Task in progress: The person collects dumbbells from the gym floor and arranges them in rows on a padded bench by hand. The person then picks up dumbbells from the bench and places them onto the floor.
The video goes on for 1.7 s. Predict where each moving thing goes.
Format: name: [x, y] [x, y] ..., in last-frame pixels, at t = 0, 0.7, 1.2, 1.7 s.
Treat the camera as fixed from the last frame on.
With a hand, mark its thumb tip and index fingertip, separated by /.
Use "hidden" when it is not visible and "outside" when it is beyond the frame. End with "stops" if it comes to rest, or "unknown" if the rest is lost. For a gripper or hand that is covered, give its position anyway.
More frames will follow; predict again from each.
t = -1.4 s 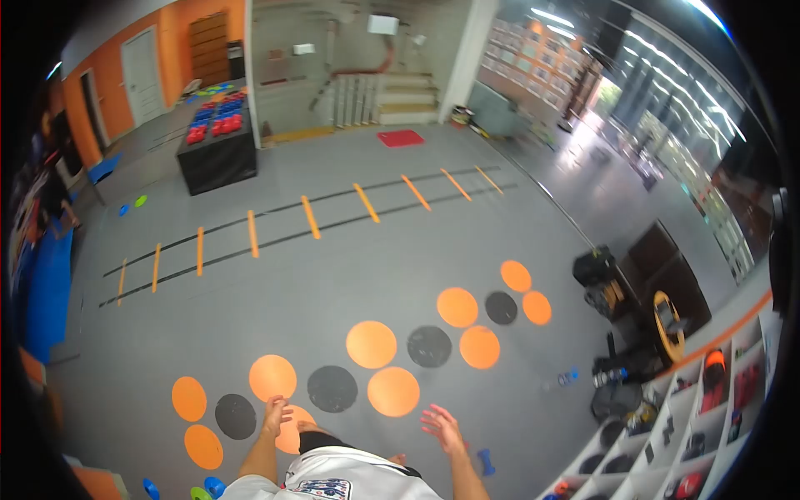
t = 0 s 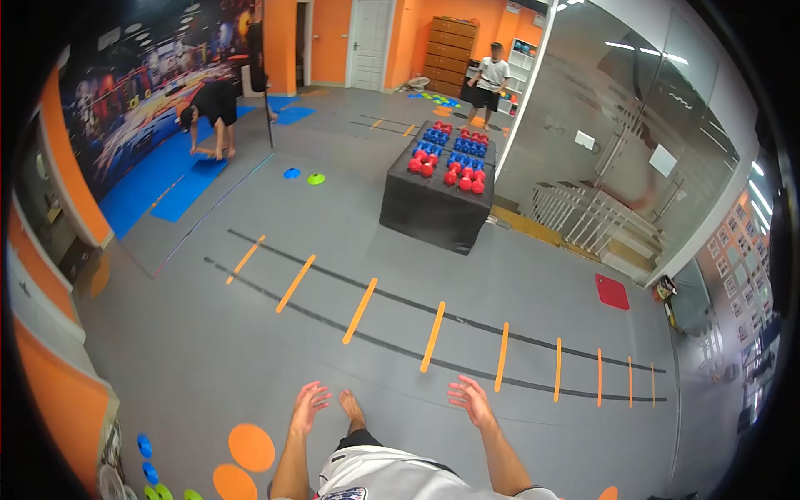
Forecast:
left hand: [314, 387]/[318, 383] [409, 219]/[411, 217] [445, 174]/[444, 173] [468, 149]/[466, 148]
right hand: [465, 385]/[461, 379] [482, 271]/[481, 273] [486, 188]/[486, 187] [497, 175]/[498, 176]

